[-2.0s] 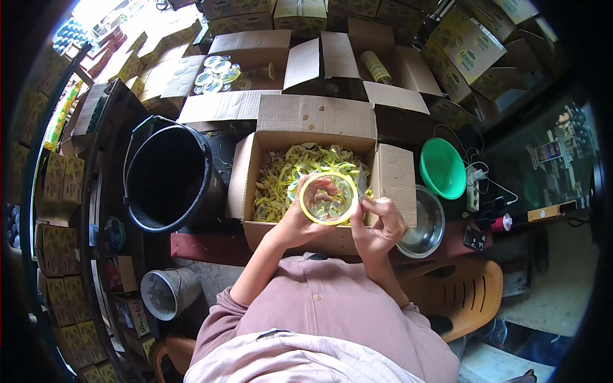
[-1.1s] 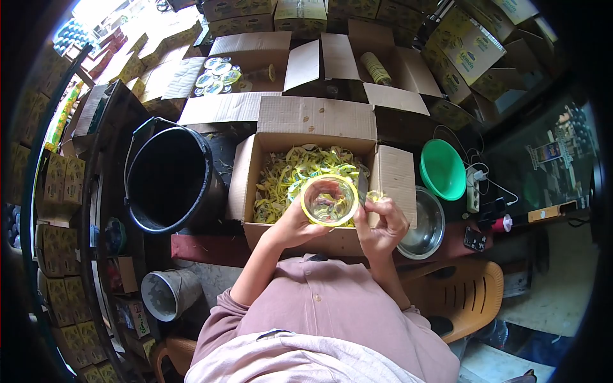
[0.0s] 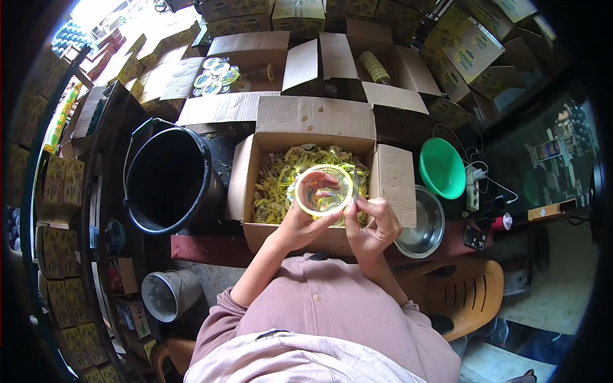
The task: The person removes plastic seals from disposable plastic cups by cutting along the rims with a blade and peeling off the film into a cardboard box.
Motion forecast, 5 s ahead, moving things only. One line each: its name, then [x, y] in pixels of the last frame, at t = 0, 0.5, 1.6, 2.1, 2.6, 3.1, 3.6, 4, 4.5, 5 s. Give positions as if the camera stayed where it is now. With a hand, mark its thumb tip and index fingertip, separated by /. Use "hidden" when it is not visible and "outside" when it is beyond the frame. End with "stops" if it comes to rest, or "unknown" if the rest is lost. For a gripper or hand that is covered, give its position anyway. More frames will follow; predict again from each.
clear plastic cup with yellow rim: [324, 192] [325, 196] [327, 201] [324, 200] [323, 199] [329, 204] [331, 203] [313, 198] [308, 204] [306, 198]
flat metal blade: [355, 188] [366, 182] [359, 183] [356, 190] [362, 185] [359, 185] [358, 178] [354, 191] [374, 214] [381, 217]
left hand: [341, 217]/[324, 173] [338, 218]/[326, 173] [331, 225]/[330, 185] [330, 226]/[330, 185] [339, 226]/[329, 177] [339, 232]/[335, 185] [341, 229]/[337, 182] [301, 188]/[315, 162] [288, 205]/[313, 165] [318, 225]/[305, 160]
right hand: [351, 204]/[357, 201] [359, 202]/[366, 199] [356, 202]/[362, 200] [354, 207]/[358, 202] [357, 205]/[363, 201] [357, 203]/[363, 200] [357, 198]/[362, 193] [358, 202]/[364, 181] [373, 220]/[381, 207] [378, 223]/[387, 211]

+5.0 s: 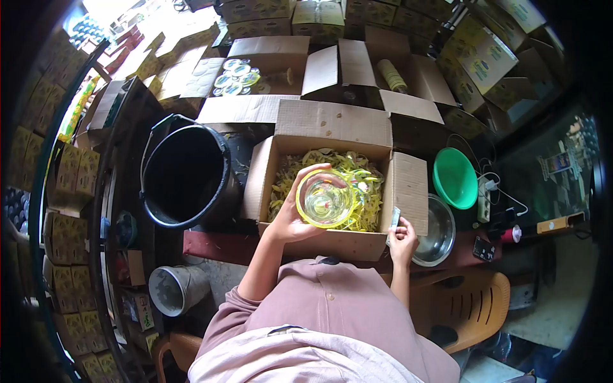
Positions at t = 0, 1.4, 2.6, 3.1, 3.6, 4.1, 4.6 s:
clear plastic cup with yellow rim: [325, 199] [285, 229] [247, 221] [184, 183] [204, 168] [251, 155] [250, 145]
left hand: [335, 225]/[325, 163] [286, 249]/[300, 214] [261, 244]/[247, 199] [179, 188]/[182, 173] [179, 184]/[195, 162] [228, 163]/[249, 150] [225, 151]/[247, 140]
right hand: [391, 229]/[400, 218] [295, 258]/[290, 233] [346, 245]/[346, 210] [344, 214]/[346, 208] [286, 196]/[300, 149] [296, 114]/[301, 98] [353, 93]/[360, 83]

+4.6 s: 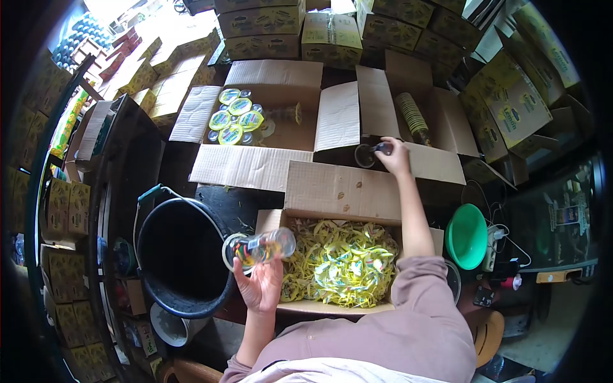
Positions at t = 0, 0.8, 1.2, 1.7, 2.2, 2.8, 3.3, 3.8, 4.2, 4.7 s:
clear plastic cup with yellow rim: [260, 248] [302, 364] [308, 367] [297, 349] [346, 288] [362, 154] hidden hidden hidden hidden
clear printed plastic cup: [370, 153] [338, 266] [329, 235] [316, 238] [370, 205] [369, 153] hidden hidden hidden hidden
plastic cup with yellow lemon seal: [286, 114] [286, 114] [286, 114] [286, 114] [286, 114] [286, 114] [286, 114] [280, 116] [254, 172] [198, 274]
left hand: [231, 259]/[255, 239] [257, 276]/[292, 248] [294, 292]/[309, 253] [286, 292]/[294, 253] [303, 285]/[266, 236] [211, 262]/[197, 249] [224, 278]/[205, 262] [221, 275]/[204, 264] [220, 274]/[171, 246] [221, 281]/[199, 264]
right hand: [376, 151]/[383, 137] [362, 279]/[363, 236] [314, 260]/[322, 216] [291, 279]/[289, 257] [375, 213]/[391, 180] [365, 153]/[375, 141] [305, 123]/[303, 101] [289, 124]/[291, 103] [259, 190]/[271, 144] [251, 310]/[267, 283]

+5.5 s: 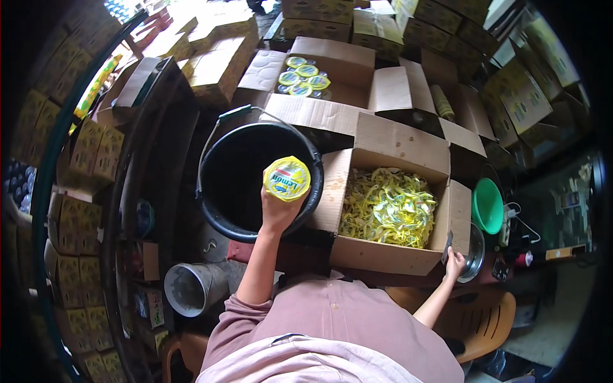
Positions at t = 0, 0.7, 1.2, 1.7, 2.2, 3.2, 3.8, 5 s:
flat metal blade: [447, 246] [314, 166] [498, 257] [458, 258] [465, 252] [483, 237] [278, 170] [274, 180]
plastic cup with yellow lemon seal: [286, 180] [275, 184] [275, 181] [269, 177] [265, 177] [274, 179] stops
left hand: [309, 187]/[290, 168] [291, 190]/[276, 169] [295, 189]/[275, 166] [287, 184]/[272, 166] [283, 183]/[269, 166] [294, 188]/[273, 167] [290, 188]/[275, 166] [292, 189]/[279, 168]
right hand: [449, 248]/[458, 252] [328, 179]/[326, 166] [494, 253]/[496, 255] [461, 254]/[464, 251] [469, 257]/[471, 247] [476, 239]/[485, 239] [299, 180]/[286, 168] [301, 187]/[283, 179]

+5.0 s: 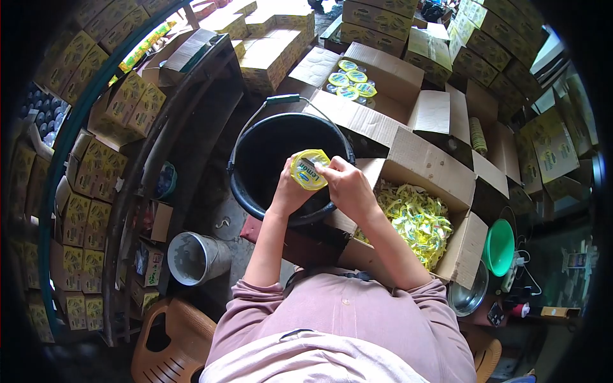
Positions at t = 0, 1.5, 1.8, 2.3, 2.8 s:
left hand: [323, 181]/[315, 158] [327, 197]/[319, 166] stops

